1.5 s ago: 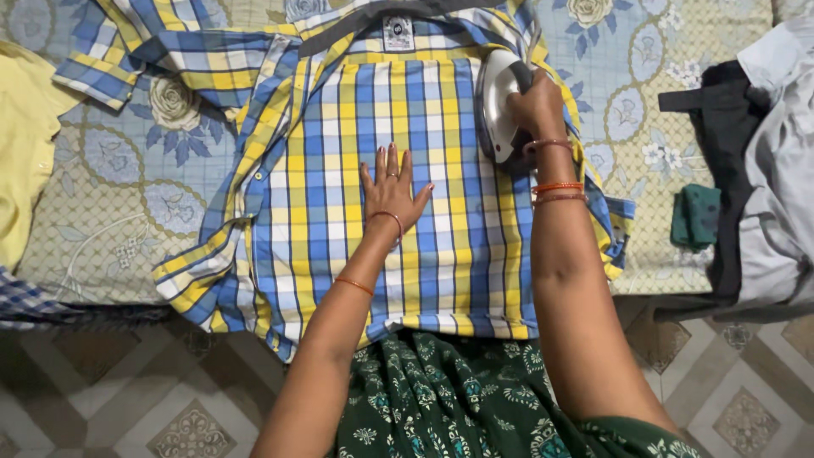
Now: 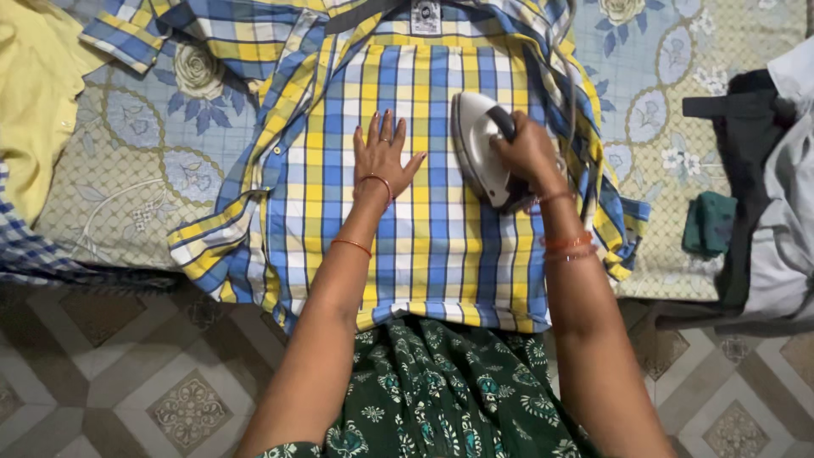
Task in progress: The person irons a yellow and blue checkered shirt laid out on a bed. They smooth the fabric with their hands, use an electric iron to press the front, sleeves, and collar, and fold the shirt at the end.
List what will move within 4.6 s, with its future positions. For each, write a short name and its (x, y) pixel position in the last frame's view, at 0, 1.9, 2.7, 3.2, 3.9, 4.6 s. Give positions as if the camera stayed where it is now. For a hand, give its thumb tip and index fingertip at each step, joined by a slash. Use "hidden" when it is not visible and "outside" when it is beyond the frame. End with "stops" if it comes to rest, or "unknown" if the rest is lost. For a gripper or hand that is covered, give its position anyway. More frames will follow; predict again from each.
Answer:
white and black electric iron: (491, 150) (483, 71) (431, 72) (412, 108) (397, 112) (366, 94)
yellow and blue checkered shirt: (413, 168) (413, 168) (410, 172) (404, 184) (406, 176) (404, 164)
left hand: (423, 152)/(402, 117) (398, 37)/outside (349, 33)/(340, 14) (310, 58)/(302, 37) (299, 44)/(291, 31) (299, 43)/(272, 0)
right hand: (492, 142)/(504, 130) (486, 62)/(498, 48) (432, 61)/(442, 49) (410, 96)/(420, 83) (397, 103)/(406, 90) (364, 84)/(371, 68)

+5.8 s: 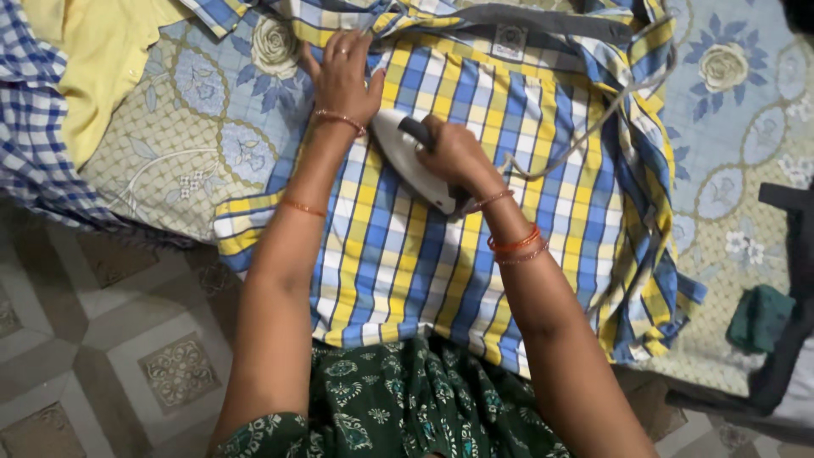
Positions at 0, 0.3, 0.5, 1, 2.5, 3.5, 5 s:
white and black electric iron: (421, 162) (443, 241) (495, 254) (564, 168) (789, 267) (742, 240) (742, 240)
yellow and blue checkered shirt: (464, 191) (470, 200) (470, 200) (470, 200) (470, 200) (448, 197) (501, 199)
left hand: (381, 71)/(368, 36) (398, 128)/(391, 106) (448, 166)/(445, 144) (481, 203)/(461, 154) (473, 203)/(456, 154) (254, 222)/(234, 203) (451, 299)/(448, 281)
right hand: (420, 152)/(428, 136) (444, 227)/(450, 214) (499, 244)/(507, 231) (567, 158)/(585, 148) (748, 246)/(774, 234) (457, 228)/(474, 200) (672, 319)/(688, 321)

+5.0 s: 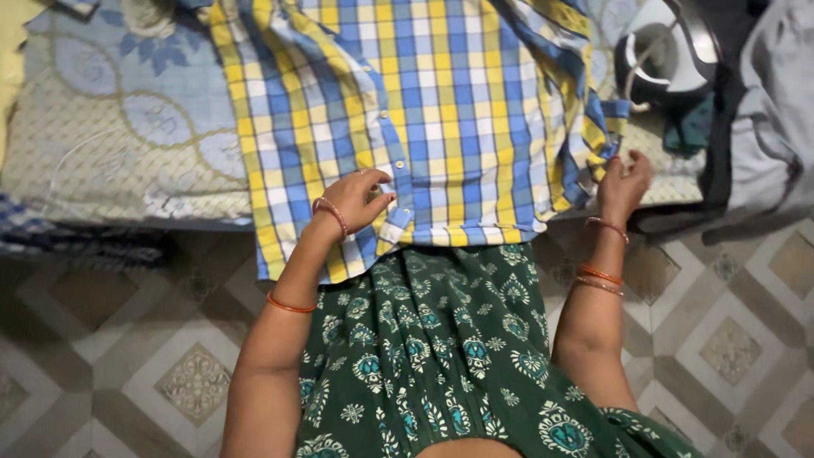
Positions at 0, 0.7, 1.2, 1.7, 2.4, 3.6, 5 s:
yellow and blue checkered shirt: (413, 89) (391, 84) (387, 87) (379, 89) (379, 92) (384, 89) (394, 97)
left hand: (393, 197)/(387, 183) (388, 190)/(384, 177) (379, 192)/(377, 184) (381, 190)/(377, 180) (347, 126)/(333, 109) (311, 83)/(308, 80) outside
right hand: (618, 156)/(633, 151) (470, 232)/(457, 214) (445, 204)/(441, 186) (401, 177)/(399, 161) (393, 121)/(405, 88) (396, 123)/(407, 93) (427, 76)/(432, 68)

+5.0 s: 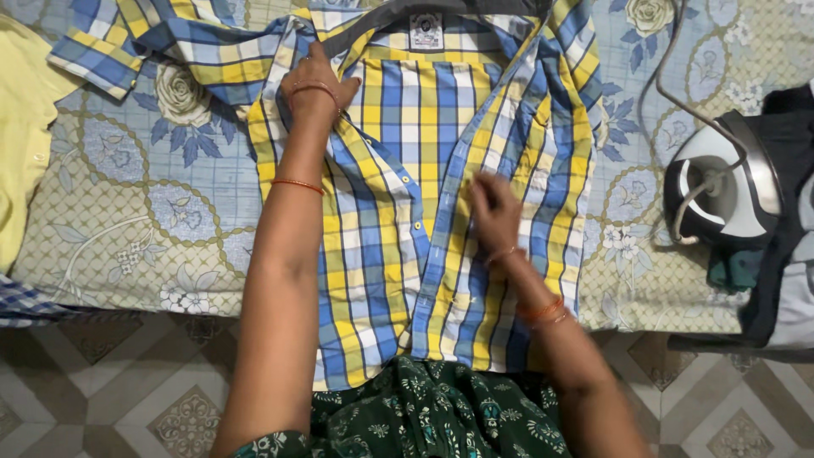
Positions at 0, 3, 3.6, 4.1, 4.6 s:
yellow and blue checkered shirt: (430, 191) (424, 136) (417, 165) (418, 157) (415, 154)
left hand: (355, 78)/(313, 50) (341, 93)/(334, 71) (278, 283)/(256, 242) (267, 265)/(244, 241) (300, 264)/(272, 259)
right hand: (470, 185)/(476, 175) (489, 148)/(491, 123) (562, 275)/(578, 244) (573, 248)/(583, 238) (537, 247)/(548, 240)

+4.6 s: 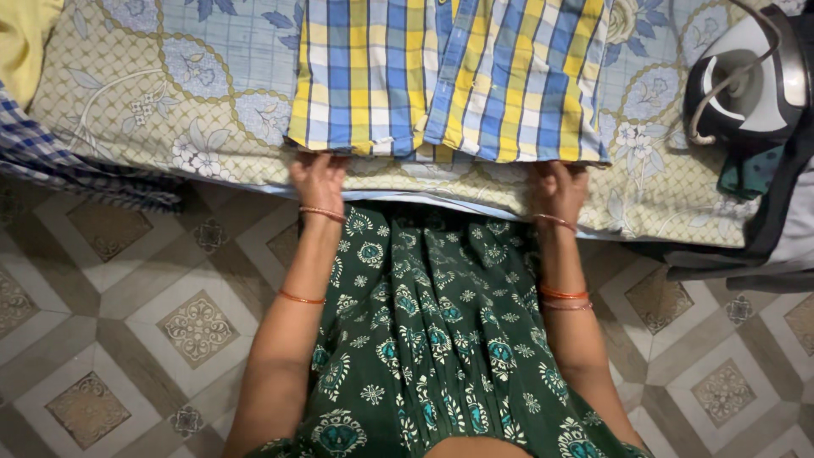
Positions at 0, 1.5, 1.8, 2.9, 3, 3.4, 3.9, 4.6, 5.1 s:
yellow and blue checkered shirt: (448, 53) (460, 74) (460, 74) (460, 74) (460, 74) (456, 75) (460, 72) (460, 67) (458, 64)
left hand: (328, 156)/(301, 153) (468, 119)/(472, 87) (469, 124)/(468, 91) (488, 102)/(489, 95) (482, 96)/(487, 90) (451, 116)/(436, 77) (499, 82)/(495, 61) (545, 101)/(519, 86) (533, 90)/(518, 93)
right hand: (556, 159)/(567, 156) (465, 135)/(480, 97) (488, 135)/(526, 91) (510, 137)/(549, 101) (510, 137)/(549, 100) (503, 141)/(541, 97) (554, 117)/(533, 118) (568, 123)/(546, 113) (567, 120)/(543, 110)

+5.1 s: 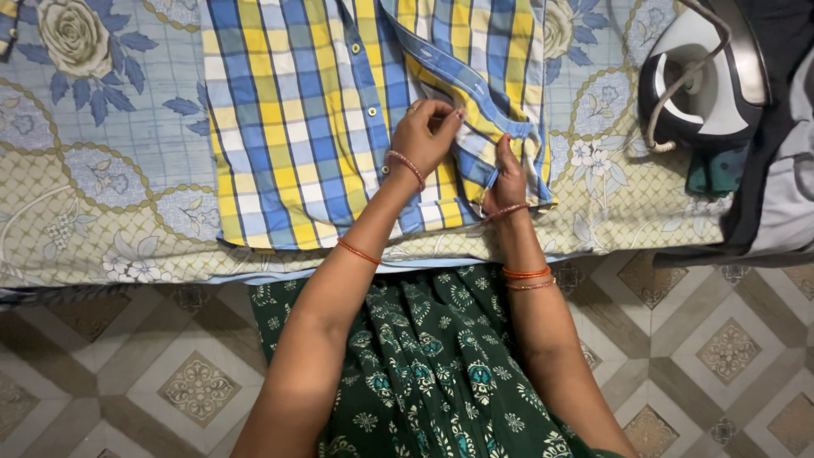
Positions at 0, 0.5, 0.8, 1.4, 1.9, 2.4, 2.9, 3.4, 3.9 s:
yellow and blue checkered shirt: (379, 97) (377, 96) (377, 98) (377, 96) (376, 93) (376, 93) (374, 79) (382, 71) (366, 89)
left hand: (463, 114)/(450, 115) (463, 120)/(452, 119) (454, 116)/(456, 114) (455, 135)/(452, 104) (450, 136)/(443, 114) (451, 139)/(443, 126) (385, 115)/(360, 99) (385, 139)/(356, 103) (252, 211)/(241, 186)
right hand: (509, 134)/(483, 125) (505, 135)/(481, 127) (509, 135)/(489, 125) (538, 130)/(511, 117) (535, 130)/(510, 118) (534, 130)/(510, 117) (396, 219)/(392, 183) (473, 173)/(491, 161) (470, 208)/(473, 202)

